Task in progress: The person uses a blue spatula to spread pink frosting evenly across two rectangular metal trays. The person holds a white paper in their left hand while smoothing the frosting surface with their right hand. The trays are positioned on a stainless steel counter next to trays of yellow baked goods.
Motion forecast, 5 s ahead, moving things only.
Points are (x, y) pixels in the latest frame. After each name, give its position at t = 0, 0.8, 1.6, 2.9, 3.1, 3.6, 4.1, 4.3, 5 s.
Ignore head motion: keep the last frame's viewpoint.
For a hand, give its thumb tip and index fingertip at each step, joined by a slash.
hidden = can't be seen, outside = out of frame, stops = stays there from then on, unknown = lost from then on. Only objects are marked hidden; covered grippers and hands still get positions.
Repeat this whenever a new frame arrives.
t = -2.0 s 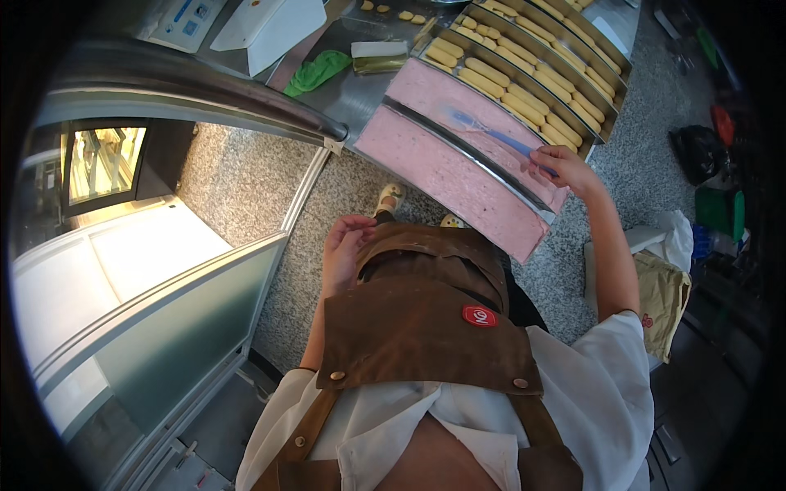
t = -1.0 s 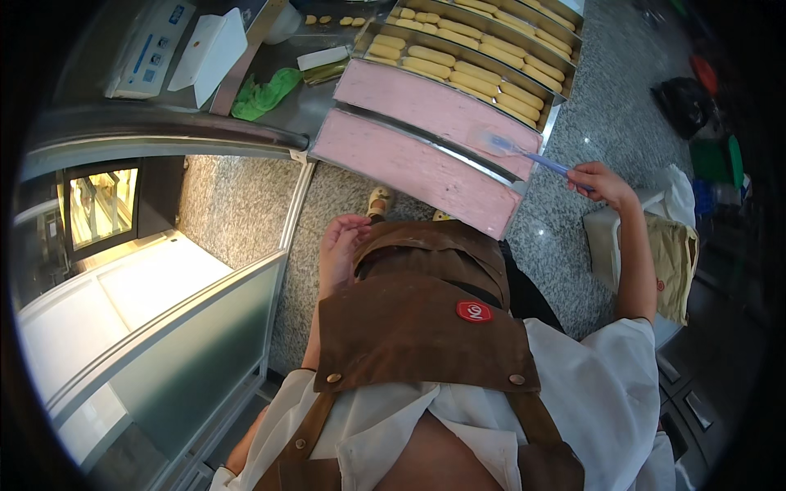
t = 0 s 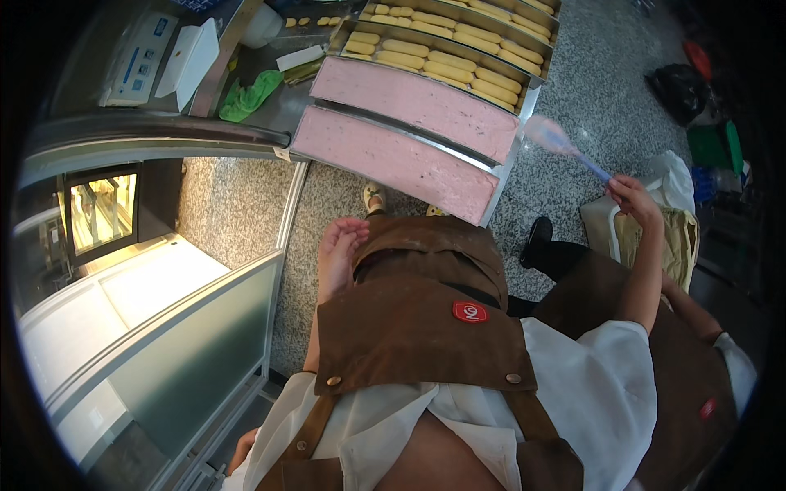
blue spatula: (574, 153) (548, 135) (544, 82) (336, 51) (311, 69) (309, 91) (342, 105) (358, 111) (426, 136)
left hand: (353, 232)/(357, 221) (368, 201)/(374, 193) (432, 271)/(434, 261) (525, 246)/(519, 237) (530, 249)/(524, 242) (533, 265)/(526, 258) (533, 268)/(528, 262) (534, 272)/(529, 266) (533, 276)/(528, 269)
right hand: (611, 179)/(610, 191) (567, 176)/(552, 187) (579, 125)/(568, 133) (366, 22)/(357, 18) (326, 37)/(320, 28) (301, 60)/(291, 60) (322, 77)/(310, 79) (341, 81)/(329, 85) (417, 99)/(408, 98)

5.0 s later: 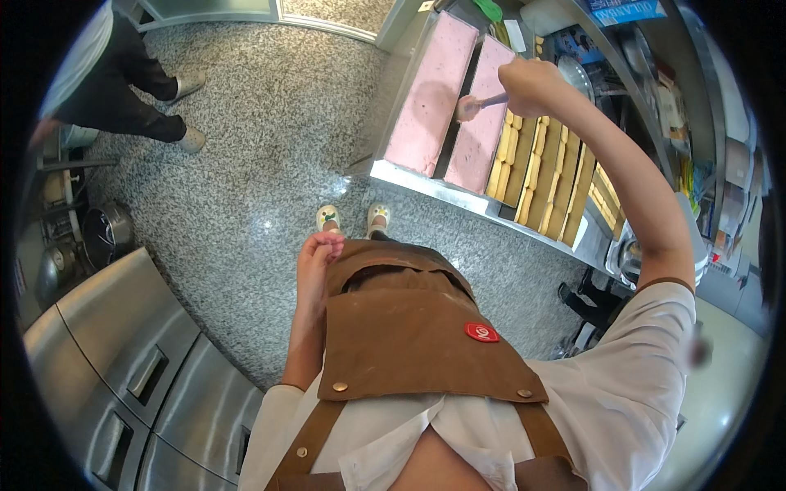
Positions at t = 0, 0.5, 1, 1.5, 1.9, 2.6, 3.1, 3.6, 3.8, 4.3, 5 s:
blue spatula: (484, 103) (485, 150) (494, 195) (484, 215) (469, 234) (452, 226) (472, 236) (450, 225) (469, 244) (519, 193) (512, 150)
left hand: (329, 246)/(335, 237) (340, 236)/(348, 227) (350, 232)/(359, 223) (345, 228)/(354, 220) (347, 224)/(356, 217) (333, 227)/(342, 221) (334, 226)/(343, 220) (338, 223)/(347, 216) (336, 224)/(345, 218) (345, 218)/(355, 213) (409, 242)/(412, 233)
right hand: (522, 96)/(517, 92) (535, 161)/(529, 156) (542, 220)/(536, 213) (501, 261)/(503, 252) (481, 273)/(484, 267) (468, 265)/(473, 260) (477, 275)/(483, 271) (459, 262)/(450, 265) (475, 281)/(466, 284) (532, 230)/(527, 232) (546, 152)/(546, 155)

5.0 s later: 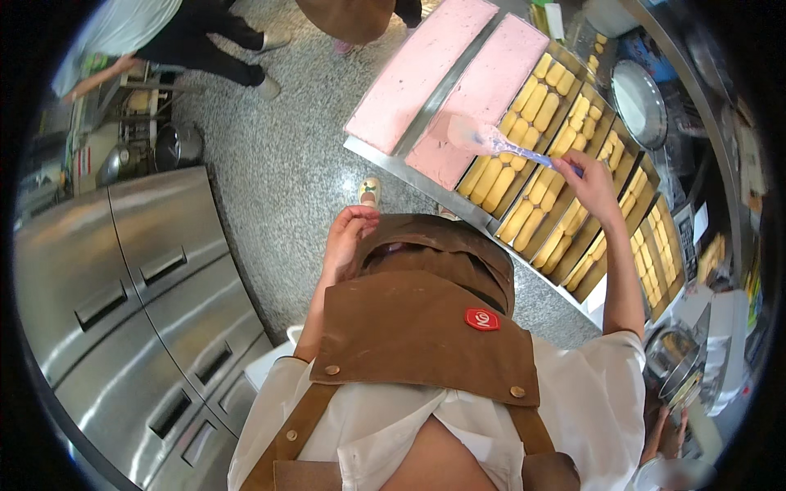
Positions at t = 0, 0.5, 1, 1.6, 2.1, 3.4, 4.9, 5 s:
blue spatula: (513, 149) (473, 138) (467, 128) (462, 110) (482, 85) (468, 130) (481, 125) (479, 128)
left hand: (364, 219)/(370, 211) (371, 255)/(375, 244) (372, 259)/(376, 250) (374, 257)/(378, 247) (376, 253)/(380, 243) (380, 251)/(383, 242) stops
right hand: (557, 160)/(564, 167) (511, 121)/(522, 117) (496, 102)/(503, 94) (483, 76)/(489, 68) (499, 57)/(521, 51) (495, 101)/(509, 91) (504, 95)/(516, 86) (503, 97)/(515, 88)

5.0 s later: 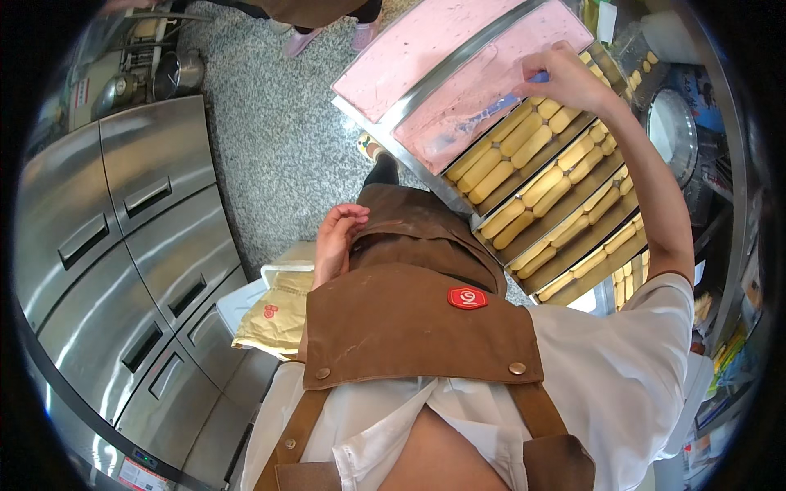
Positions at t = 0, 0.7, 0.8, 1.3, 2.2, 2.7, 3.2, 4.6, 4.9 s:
blue spatula: (485, 113) (486, 119) (486, 117) (562, 62) (550, 60) (541, 84) (504, 109) (592, 49) (594, 53)
right hand: (521, 86)/(538, 79) (515, 102)/(531, 90) (515, 100)/(531, 88) (595, 47)/(609, 48) (587, 49)/(604, 55) (582, 83)/(593, 90) (542, 106)/(557, 112) (624, 91)/(627, 113) (628, 95)/(629, 117)

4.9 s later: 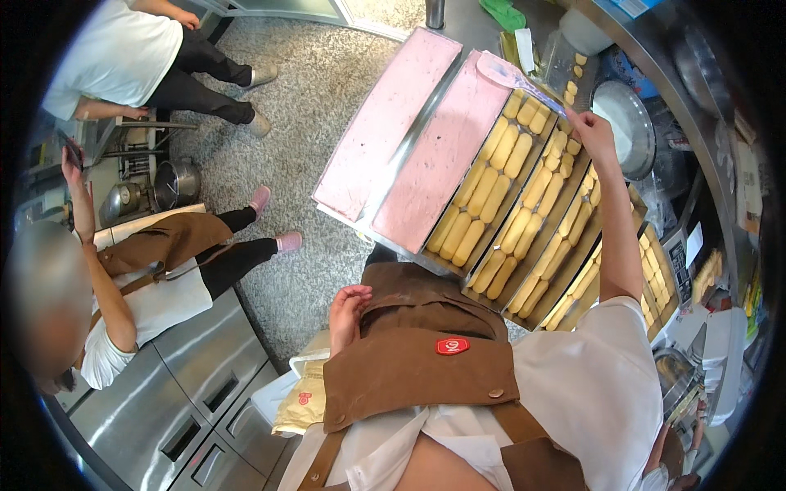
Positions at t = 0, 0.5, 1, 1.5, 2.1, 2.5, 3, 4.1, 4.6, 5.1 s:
blue spatula: (526, 85) (529, 106) (518, 175) (446, 236) (417, 238) (410, 218) (388, 232) (420, 247) (378, 221) (386, 241)
left hand: (358, 298)/(362, 288) (358, 290)/(361, 281) (325, 254)/(333, 248) (292, 242)/(300, 238) (305, 244)/(313, 240) stops
right hand: (567, 111)/(575, 130) (568, 137)/(561, 155) (537, 225)/(516, 233) (442, 289)/(431, 291) (448, 284)/(462, 280) (424, 271)/(416, 282) (407, 275)/(391, 296) (415, 291)/(426, 292) (392, 272)/(397, 265) (398, 284)/(406, 279)

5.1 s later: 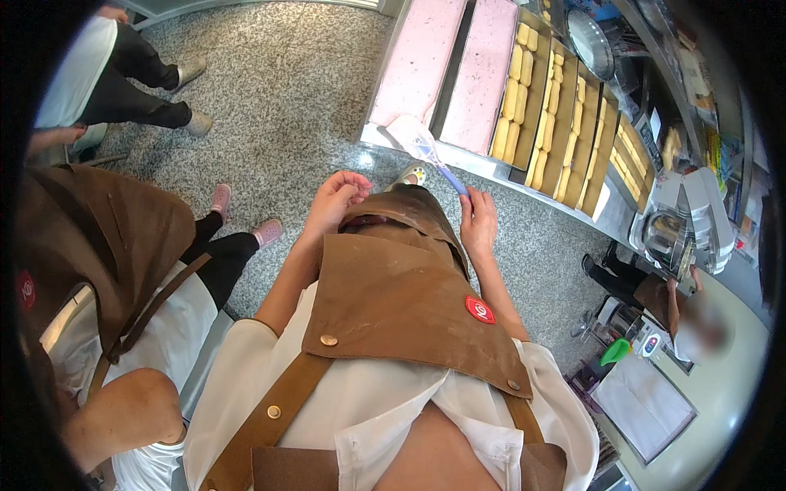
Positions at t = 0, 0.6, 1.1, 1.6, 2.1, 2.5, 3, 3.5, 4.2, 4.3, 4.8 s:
blue spatula: (436, 161) (515, 146) (487, 105) (471, 121) (453, 166) (441, 187) (592, 145) (537, 147) (574, 151) (562, 148) (467, 158)
left hand: (355, 189)/(362, 183) (358, 184)/(365, 178) (393, 148)/(400, 142) (392, 140)/(400, 137) (386, 139)/(396, 135) (373, 148)/(385, 143) (372, 157)/(384, 155) (392, 166)/(403, 164) (498, 189)/(503, 191) (491, 191)/(497, 192) (429, 169)/(435, 164)
right hand: (464, 197)/(467, 191) (541, 191)/(544, 188) (539, 130)/(546, 126) (527, 141)/(534, 142) (500, 222)/(494, 189) (468, 245)/(468, 217) (555, 205)/(555, 184) (515, 208)/(531, 191) (554, 201)/(551, 191) (547, 197)/(546, 188) (477, 205)/(471, 202)

